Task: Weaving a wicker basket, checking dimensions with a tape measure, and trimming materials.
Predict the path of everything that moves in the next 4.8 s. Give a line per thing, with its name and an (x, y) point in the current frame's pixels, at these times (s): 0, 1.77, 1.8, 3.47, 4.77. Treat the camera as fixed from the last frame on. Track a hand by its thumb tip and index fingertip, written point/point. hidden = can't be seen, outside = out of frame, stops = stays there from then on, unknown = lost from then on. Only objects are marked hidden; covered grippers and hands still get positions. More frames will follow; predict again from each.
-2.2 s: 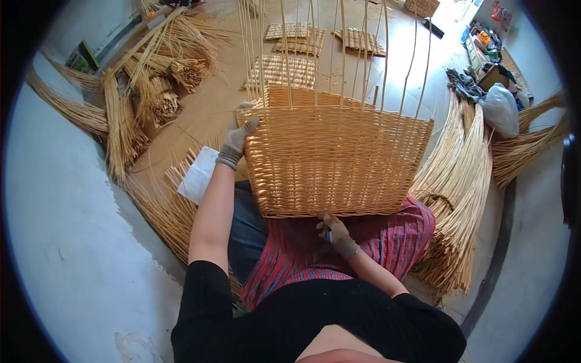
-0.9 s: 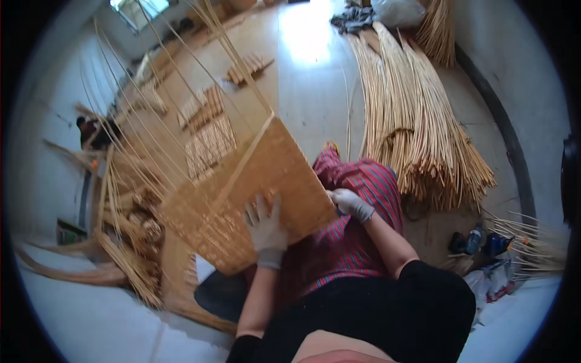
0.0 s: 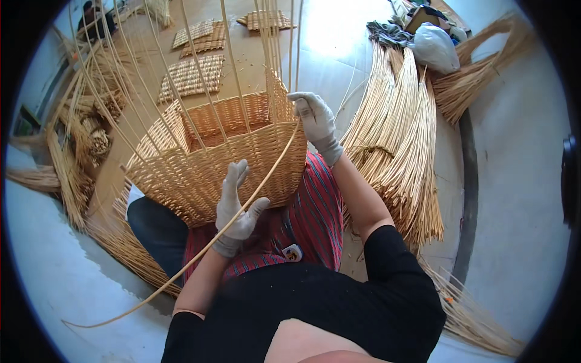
long wicker weaving strand: (211, 245) (146, 148) (145, 147) hidden hidden
left hand: (268, 203)/(236, 165) (204, 142)/(202, 136) (205, 143)/(203, 136) (218, 122)/(205, 105) (235, 118)/(235, 113)
right hand: (300, 104)/(294, 95) (273, 127)/(286, 110) (273, 126)/(286, 108) (235, 131)/(230, 109) (230, 117)/(244, 71)

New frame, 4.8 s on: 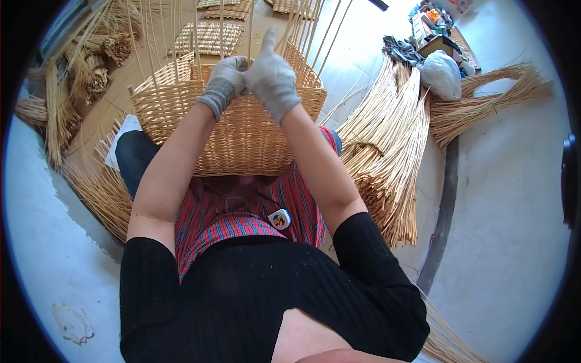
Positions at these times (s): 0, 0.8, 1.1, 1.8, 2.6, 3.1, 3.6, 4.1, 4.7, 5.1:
woven wicker basket: (231, 116) (233, 115) (232, 119) (240, 113) (255, 96) (260, 92) (294, 107) (247, 103) (241, 95) (244, 95)
long wicker weaving strand: hidden (377, 91) (383, 100) (394, 120) (328, 79) (339, 67) (353, 50) (262, 52) (167, 11) (280, 25)
left hand: (256, 71)/(256, 68) (286, 81)/(280, 82) (282, 73)/(274, 83) (317, 91)/(316, 86) (314, 98)/(314, 95) (313, 74)/(301, 77) (250, 46)/(238, 49) (163, 63)/(159, 67) (172, 58)/(171, 57) (168, 60)/(173, 54)
right hand: (253, 67)/(281, 31) (324, 88)/(325, 88) (297, 33)/outside (341, 100)/(342, 99) (309, 87)/(299, 81) (311, 99)/(301, 96) (300, 157)/(298, 155) (221, 171)/(217, 175) (165, 3)/outside (257, 33)/(256, 30)

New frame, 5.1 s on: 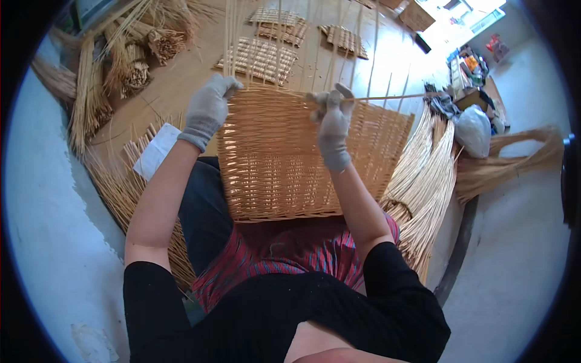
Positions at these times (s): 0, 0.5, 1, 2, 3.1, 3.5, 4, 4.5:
woven wicker basket: (309, 156) (309, 158) (311, 153) (317, 175) (296, 135) (300, 138) (298, 137) (305, 140)
long wicker weaving strand: (368, 98) (314, 79) hidden hidden (398, 81) stops
left hand: (229, 93)/(236, 88) (284, 83)/(276, 88) (285, 78)/(272, 77) (258, 139)/(256, 108) (223, 154)/(201, 133) (224, 154)/(207, 132) (298, 228)/(298, 203) (282, 212)/(281, 218)
right hand: (335, 91)/(333, 85) (330, 64)/(337, 51) (367, 112)/(360, 110) (303, 117)/(306, 105) (290, 199)/(292, 193) (263, 200)/(261, 195) (283, 232)/(273, 212) (382, 198)/(384, 185)

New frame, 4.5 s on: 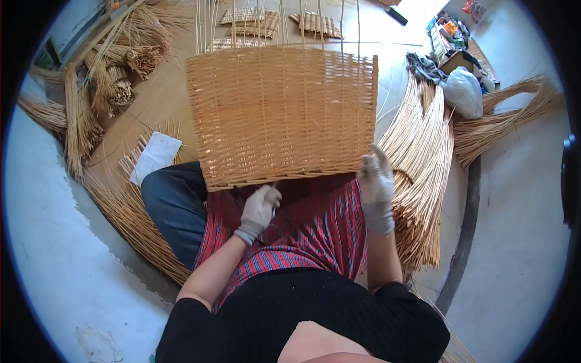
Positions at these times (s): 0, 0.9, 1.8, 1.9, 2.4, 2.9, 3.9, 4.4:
woven wicker basket: (286, 116) (285, 130) (289, 117) (289, 116) (287, 128) (289, 116) (285, 117) (281, 134)
blue and white tape measure: hidden (282, 198) (265, 204) (268, 208) (269, 200) (265, 202) (257, 196) hidden
red-handled pruning shears: hidden hidden hidden hidden (393, 221) (369, 231) (328, 181) (264, 61)
left hand: (277, 191)/(278, 198) (278, 175)/(281, 174) (259, 182)/(266, 184) (262, 185)/(268, 187) (265, 179)/(269, 179) (255, 180)/(262, 181) (255, 187)/(260, 187) (204, 92)/(187, 78)
right hand: (372, 159)/(373, 147) (329, 233)/(329, 232) (322, 241)/(323, 240) (326, 244)/(327, 244) (404, 232)/(400, 231) (369, 224)/(386, 212) (325, 191)/(328, 173) (290, 63)/(278, 44)

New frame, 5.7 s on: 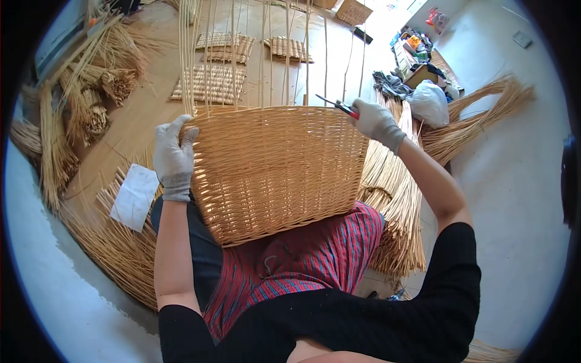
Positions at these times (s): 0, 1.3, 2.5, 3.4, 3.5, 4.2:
woven wicker basket: (277, 171) (261, 165) (269, 177) (268, 170) (266, 170) (266, 158)
blue and white tape measure: hidden (135, 283) hidden hidden hidden (162, 145)
red-handled pruning shears: (341, 107) (398, 203) (407, 231) stops
left hand: (196, 130)/(188, 118) (111, 264)/(118, 263) (179, 153)/(172, 143) (226, 159)/(215, 148) (263, 168)/(252, 148) (186, 101)/(184, 91)
right hand: (349, 118)/(358, 114) (391, 205)/(403, 201) (279, 252)/(272, 250) (278, 221)/(257, 218) (286, 218)/(263, 210) (251, 227)/(234, 229)

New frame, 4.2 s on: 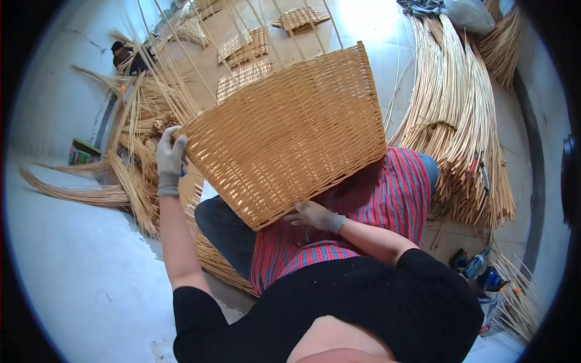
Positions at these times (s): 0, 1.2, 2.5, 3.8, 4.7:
woven wicker basket: (286, 136) (286, 130) (293, 130) (283, 115) (283, 121)
blue and white tape measure: (183, 168) (361, 147) (335, 155) (325, 191) (318, 194)
left hand: (183, 133)/(182, 126) (269, 103)/(265, 100) (298, 201)/(282, 170) (268, 191)/(233, 176) (269, 190)/(233, 175)
right hand: (294, 203)/(286, 207) (350, 133)/(350, 135) (327, 135)/(326, 152) (316, 171)/(313, 177) (311, 175)/(310, 179)

